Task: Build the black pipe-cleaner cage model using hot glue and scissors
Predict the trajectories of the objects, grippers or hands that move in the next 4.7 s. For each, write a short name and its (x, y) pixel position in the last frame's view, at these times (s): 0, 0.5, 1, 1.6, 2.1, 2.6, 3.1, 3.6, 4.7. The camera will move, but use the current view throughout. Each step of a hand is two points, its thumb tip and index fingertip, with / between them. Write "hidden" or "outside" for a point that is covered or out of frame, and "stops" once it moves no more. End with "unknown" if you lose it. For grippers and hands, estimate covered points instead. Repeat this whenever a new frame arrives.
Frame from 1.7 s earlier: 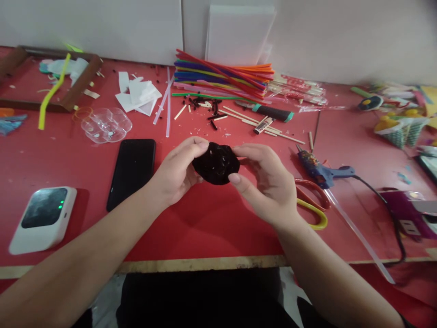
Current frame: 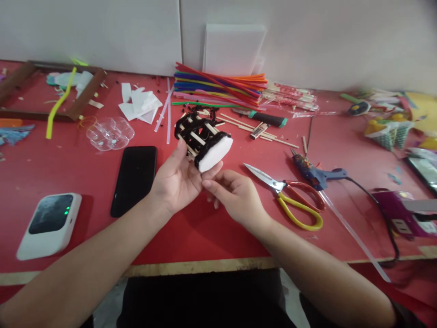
black pipe-cleaner cage model: (203, 141) (206, 150) (208, 165) (205, 154) (205, 154) (205, 154) (207, 161) (212, 158) (203, 158)
black pipe-cleaner piece: (218, 124) (218, 124) (218, 124) (212, 122) (219, 111) (225, 182) (228, 166) (228, 173) (231, 164)
left hand: (184, 127)/(204, 138) (211, 158)/(202, 146) (214, 179)/(206, 153) (203, 177)/(192, 134) (193, 162)/(187, 135) (196, 167)/(203, 164) (216, 175)/(201, 146) (221, 176)/(211, 149) (211, 170)/(199, 144)
right hand: (201, 184)/(207, 184) (250, 143)/(249, 167) (212, 144)/(212, 146) (205, 125)/(206, 121) (219, 119)/(213, 116) (231, 180)/(222, 182) (225, 170)/(226, 173) (228, 173)/(231, 175) (230, 164)/(232, 168)

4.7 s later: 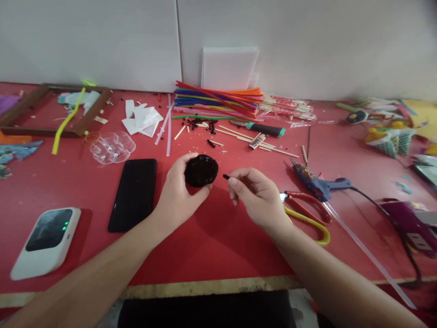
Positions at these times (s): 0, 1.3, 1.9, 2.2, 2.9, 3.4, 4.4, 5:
scissors with yellow and red handles: (299, 210) (284, 201) (296, 227) (298, 241) (294, 249) (293, 250) (265, 206) (265, 206)
black pipe-cleaner piece: (227, 178) (212, 193) (218, 198) (218, 202) (222, 215) (222, 220) (230, 248) (230, 248)
left hand: (209, 183)/(197, 157) (214, 187)/(217, 178) (223, 200)/(225, 183) (223, 206)/(227, 186) (224, 220)/(233, 200) (226, 225)/(235, 210) (218, 209)/(230, 203) (213, 190)/(186, 152)
right hand: (227, 177)/(230, 181) (297, 213)/(297, 217) (295, 246)/(289, 239) (283, 261)/(292, 254) (288, 266)/(303, 255) (279, 255)/(306, 254) (311, 200)/(306, 198) (331, 187)/(320, 175)

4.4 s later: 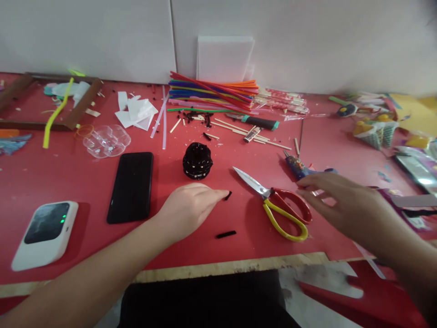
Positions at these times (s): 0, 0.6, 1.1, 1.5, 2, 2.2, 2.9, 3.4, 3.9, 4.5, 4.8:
black pipe-cleaner cage model: (197, 160) (197, 160) (196, 157) (199, 158) (201, 158) (201, 158) (198, 157) (189, 151) (196, 155) (197, 160) (204, 166)
blue hot glue gun: (303, 169) (306, 174) (293, 178) (271, 184) (260, 184) (261, 184) (260, 185) (280, 180) (309, 183) stops
short black pipe-cleaner snippet: (228, 195) (231, 192) (231, 192) (231, 192) (231, 192) (231, 192) (231, 192) (231, 192) (231, 192) (226, 193) (230, 176)
left hand: (215, 199)/(226, 194) (209, 182)/(182, 145) (212, 170)/(194, 150) (216, 173)/(197, 152) (217, 175)/(201, 150) (217, 176)/(200, 149) (215, 174)/(195, 148) (200, 160)/(185, 149) (208, 166)/(191, 149) (214, 171)/(199, 155) (218, 183)/(202, 155)
right hand: (301, 188)/(297, 187) (320, 176)/(311, 165) unknown

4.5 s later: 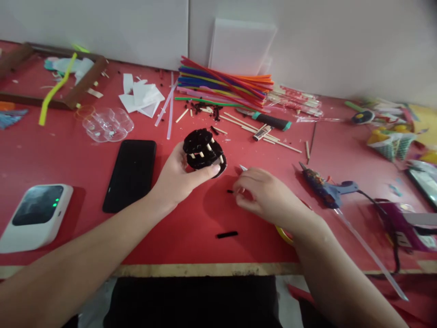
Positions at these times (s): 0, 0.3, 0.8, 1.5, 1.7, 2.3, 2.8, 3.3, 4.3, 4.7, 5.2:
black pipe-cleaner cage model: (204, 153) (212, 161) (217, 164) (218, 165) (218, 165) (223, 170) (224, 172) (225, 173) (220, 166) (204, 158) (212, 154)
black pipe-cleaner piece: (227, 234) (227, 234) (227, 234) (227, 234) (227, 234) (227, 234) (227, 234) (227, 234) (227, 234) (225, 233) (247, 169)
short black pipe-cleaner snippet: (231, 191) (239, 174) (236, 173) (235, 173) (235, 173) hidden hidden hidden hidden hidden hidden
left hand: (222, 166)/(206, 148) (225, 180)/(209, 149) (229, 185)/(215, 153) (232, 186)/(216, 156) (233, 185)/(216, 155) (235, 187)/(228, 164) (237, 192)/(231, 163) (237, 192)/(229, 163) (232, 183)/(217, 156) (210, 173)/(200, 146) (222, 176)/(209, 145)
right hand: (239, 190)/(237, 195) (240, 179)/(241, 181) (239, 178)/(234, 176) (241, 178)/(233, 176) (241, 177)/(231, 177) (242, 182)/(238, 169) (240, 186)/(234, 171) (241, 185)/(232, 174) (268, 164)/(259, 170) (226, 237)/(228, 234) (248, 174)/(247, 171)

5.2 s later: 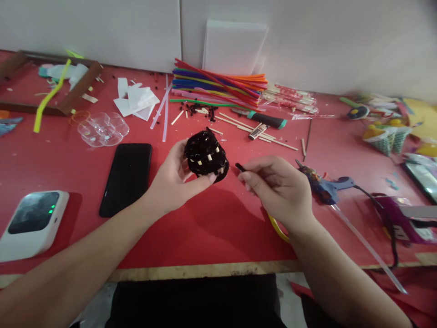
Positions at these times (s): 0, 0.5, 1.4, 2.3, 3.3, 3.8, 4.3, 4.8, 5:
scissors with yellow and red handles: (277, 225) (277, 225) (277, 225) (305, 249) (277, 258) (282, 253) (290, 220) (288, 227) (283, 230)
black pipe-cleaner piece: (242, 169) (242, 165) (231, 197) (226, 179) (229, 185) (231, 188) (224, 192) (225, 197) (225, 197)
left hand: (217, 176)/(203, 146) (202, 184)/(196, 136) (220, 196)/(228, 197) (218, 186)/(199, 189) (218, 194)/(204, 196) (222, 198)/(208, 200) (218, 196)/(215, 197) (214, 195)/(197, 140) (208, 188)/(196, 133)
right hand: (242, 174)/(241, 171) (249, 169)/(242, 171) (286, 168)/(280, 159) (281, 255)/(283, 255) (252, 260)/(273, 275) (266, 256)/(286, 270) (269, 219)/(298, 234) (270, 230)/(294, 238) (264, 235)/(288, 246)

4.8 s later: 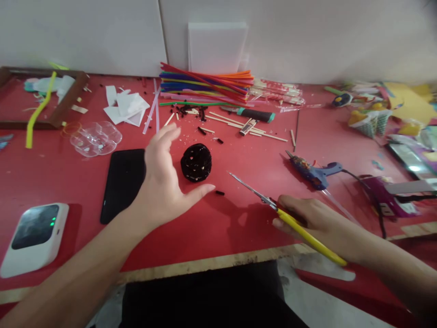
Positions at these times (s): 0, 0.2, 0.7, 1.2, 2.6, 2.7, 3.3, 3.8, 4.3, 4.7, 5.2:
black pipe-cleaner cage model: (196, 162) (198, 162) (183, 165) (194, 174) (199, 175) (199, 174) (192, 164) (206, 176) (202, 167) (190, 159) (206, 168)
scissors with yellow and red handles: (281, 214) (277, 217) (284, 244) (266, 238) (262, 230) (262, 229) (266, 199) (267, 194) stops
black pipe-cleaner piece: (220, 193) (220, 193) (220, 193) (220, 193) (220, 193) (220, 193) (220, 193) (220, 193) (220, 193) (218, 191) (225, 182)
left hand: (210, 192)/(188, 141) (204, 186)/(188, 134) (220, 189)/(174, 150) (232, 196)/(190, 156) (226, 196)/(192, 157) (226, 196)/(193, 157) (205, 166)/(191, 155) (205, 172)/(208, 159) (199, 159)/(199, 159) (179, 144)/(195, 153) (214, 183)/(210, 165)
right hand: (266, 219)/(289, 224) (260, 225)/(284, 233) (265, 254)/(268, 262) (252, 245)/(256, 256) (240, 232)/(260, 240) (238, 230)/(259, 239) (252, 203)/(273, 208) (266, 185)/(259, 184) (226, 166)/(222, 154) (223, 191)/(209, 189) (218, 190)/(215, 193)

